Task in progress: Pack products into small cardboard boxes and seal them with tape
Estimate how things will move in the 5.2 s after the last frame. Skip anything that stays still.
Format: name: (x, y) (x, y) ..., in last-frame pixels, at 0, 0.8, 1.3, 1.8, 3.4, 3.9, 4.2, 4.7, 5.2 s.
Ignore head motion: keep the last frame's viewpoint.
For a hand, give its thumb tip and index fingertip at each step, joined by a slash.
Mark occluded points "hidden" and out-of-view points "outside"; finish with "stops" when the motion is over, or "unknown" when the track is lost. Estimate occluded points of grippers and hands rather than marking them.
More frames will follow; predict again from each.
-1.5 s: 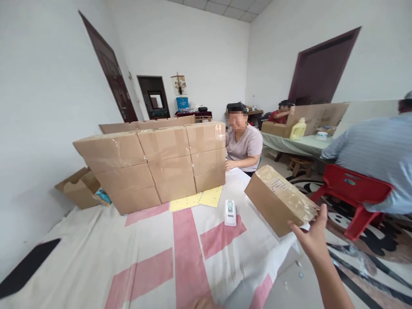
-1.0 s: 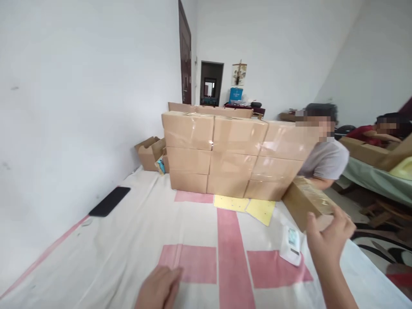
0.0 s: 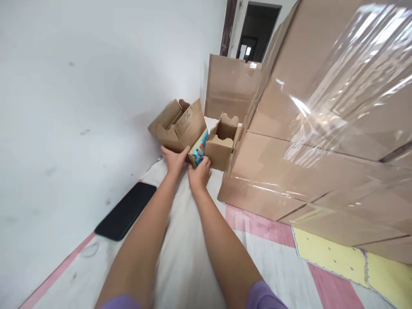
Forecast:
small cardboard box with printed flaps: (179, 127) outside outside hidden outside hidden hidden outside outside
blue snack packet: (199, 149) outside hidden hidden hidden hidden hidden hidden hidden
left hand: (188, 150)/(164, 145) outside outside/(298, 308) unknown

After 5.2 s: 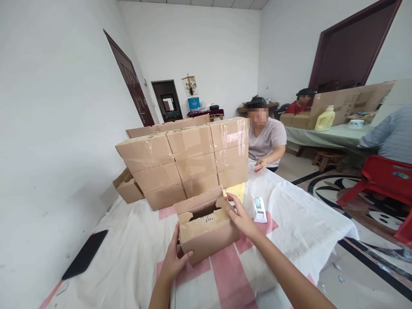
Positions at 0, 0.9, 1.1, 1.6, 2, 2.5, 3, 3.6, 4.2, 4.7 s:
left hand: (189, 247)/(176, 224) (202, 231)/(200, 219) (204, 234)/(202, 222) (200, 234)/(202, 225) (202, 238)/(211, 233) (268, 221)/(251, 194) (261, 220)/(251, 195) (265, 222)/(250, 195) stops
right hand: (227, 206)/(225, 193) (228, 208)/(225, 197) (229, 209)/(226, 200) (281, 203)/(278, 201) (266, 203)/(265, 205) (264, 201)/(269, 205) (258, 201)/(264, 204) (260, 206)/(265, 206) (266, 201)/(268, 204) (261, 203)/(264, 204)

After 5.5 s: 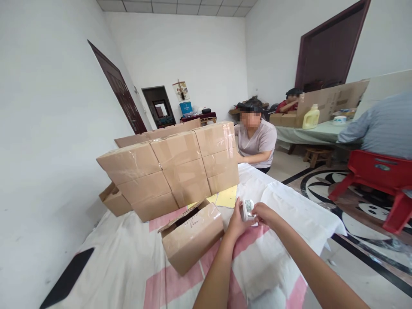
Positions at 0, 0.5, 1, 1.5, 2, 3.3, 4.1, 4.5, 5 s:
left hand: (257, 223)/(239, 198) (256, 224)/(239, 198) (256, 225)/(246, 200) (254, 225)/(249, 203) (252, 223)/(251, 205) (248, 224)/(251, 217) (247, 219)/(252, 218) stops

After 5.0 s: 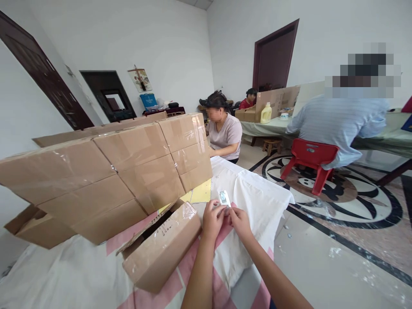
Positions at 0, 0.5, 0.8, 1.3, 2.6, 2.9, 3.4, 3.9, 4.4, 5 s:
strip of clear tape: hidden hidden hidden hidden hidden hidden hidden hidden (221, 210) (206, 224)
left hand: (222, 209)/(227, 207) (222, 209)/(227, 208) (223, 210)/(227, 208) (223, 214)/(230, 214) (225, 212)/(223, 199) (225, 213)/(223, 199) (224, 214)/(222, 199) (218, 212)/(220, 202) (222, 209)/(223, 210) (205, 221)/(208, 223)

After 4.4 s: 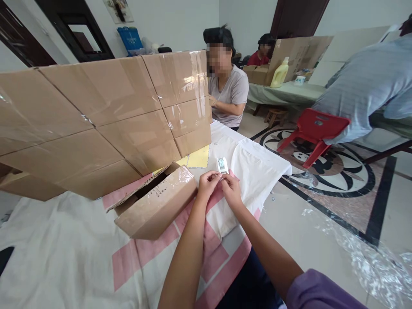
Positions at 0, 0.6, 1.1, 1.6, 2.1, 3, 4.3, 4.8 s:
strip of clear tape: (220, 176) (206, 188) (142, 194) (146, 193) (145, 196) (133, 196) (142, 199) (142, 199)
left hand: (221, 174)/(221, 176) (205, 186)/(208, 188) (138, 192)/(139, 194) (142, 193)/(144, 192) (139, 198)/(142, 196) (129, 195)/(130, 197) (136, 199)/(137, 200) (136, 199)/(136, 201)
right hand: (223, 180)/(218, 182) (207, 171)/(205, 158) (175, 176)/(164, 172) stops

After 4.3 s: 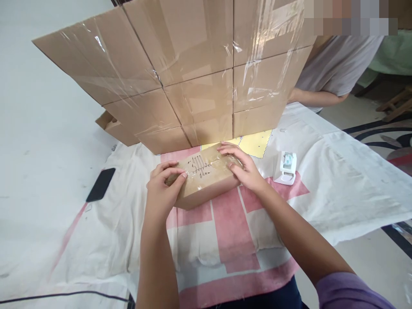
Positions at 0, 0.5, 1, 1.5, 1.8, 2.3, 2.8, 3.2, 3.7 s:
strip of clear tape: (189, 173) (190, 173) (179, 169) (185, 175) (188, 174) stops
left hand: (185, 173)/(186, 174) (185, 173)/(184, 173) (178, 169)/(177, 168) (183, 172)/(183, 176) (183, 173)/(183, 176) (186, 174)/(185, 174) (186, 175)/(184, 174) (186, 175)/(184, 172) (186, 170)/(177, 157)

